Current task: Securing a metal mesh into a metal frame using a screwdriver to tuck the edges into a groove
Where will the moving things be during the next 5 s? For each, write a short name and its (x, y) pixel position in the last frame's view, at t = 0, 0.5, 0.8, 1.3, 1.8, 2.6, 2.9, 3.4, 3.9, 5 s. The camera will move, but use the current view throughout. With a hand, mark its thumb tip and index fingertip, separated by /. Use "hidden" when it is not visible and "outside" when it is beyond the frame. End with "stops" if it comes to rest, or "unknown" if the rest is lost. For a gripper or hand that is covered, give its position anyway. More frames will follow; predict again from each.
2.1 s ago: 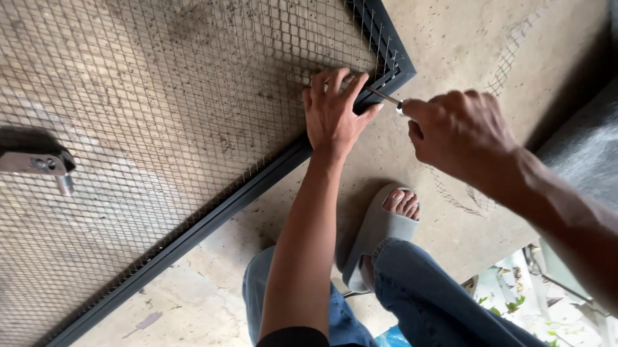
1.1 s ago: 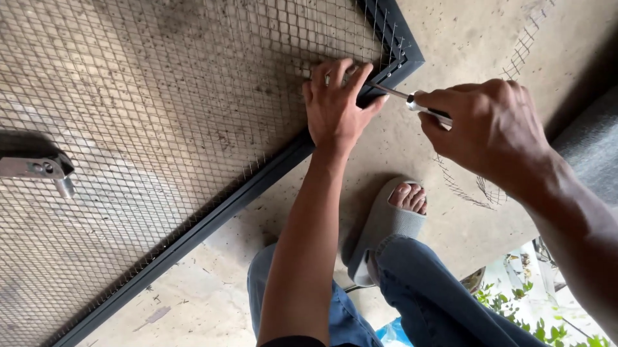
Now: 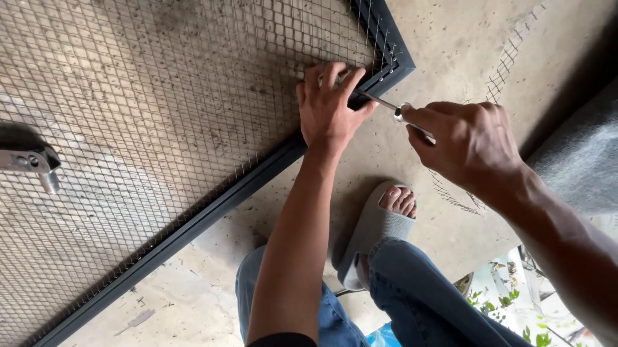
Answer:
screwdriver with black and white handle: (401, 112) (378, 92) (392, 104) (385, 109) (388, 109) (393, 108) (381, 124) (385, 121) (399, 117) (393, 116)
left hand: (373, 101)/(361, 74) (370, 99)/(361, 75) (373, 98)/(361, 72) (367, 97)/(362, 70) (357, 88)/(361, 80) (345, 118)/(327, 76) (350, 118)/(328, 88) (347, 112)/(345, 86) (348, 117)/(338, 103) (349, 117)/(339, 98)
right hand: (412, 123)/(406, 115) (427, 85)/(415, 104) (410, 109)/(397, 100) (403, 131)/(400, 131) (353, 86)/(354, 77) (408, 118)/(398, 114) (397, 131)/(386, 132) (400, 130)/(398, 140) (401, 119)/(409, 151) (404, 133)/(397, 128)

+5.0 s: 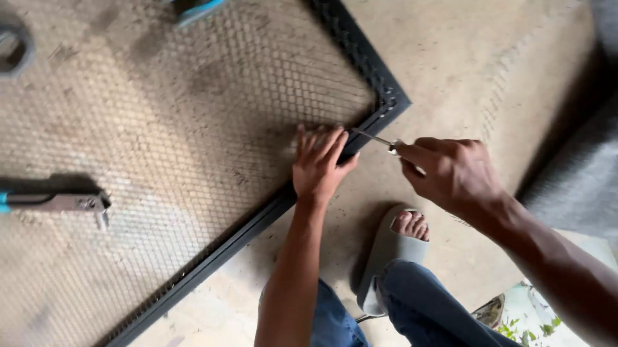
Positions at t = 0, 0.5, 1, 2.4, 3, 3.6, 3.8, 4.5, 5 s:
screwdriver with black and white handle: (394, 147) (378, 147) (393, 146) (386, 158) (374, 166) (378, 152) (382, 157) (382, 150) (379, 163)
left hand: (356, 147)/(345, 132) (356, 147)/(345, 132) (358, 147)/(344, 136) (354, 151)/(342, 135) (355, 151)/(342, 136) (355, 155)/(339, 138) (355, 155)/(339, 140) (340, 163)/(325, 144) (339, 162)/(331, 142)
right hand: (406, 161)/(398, 157) (400, 162)/(398, 168) (408, 153)/(401, 140) (399, 166)/(387, 163) (390, 186)/(375, 171) (390, 156)/(382, 147) (393, 165)/(388, 155) (395, 154)/(388, 152) (390, 173)/(386, 172)

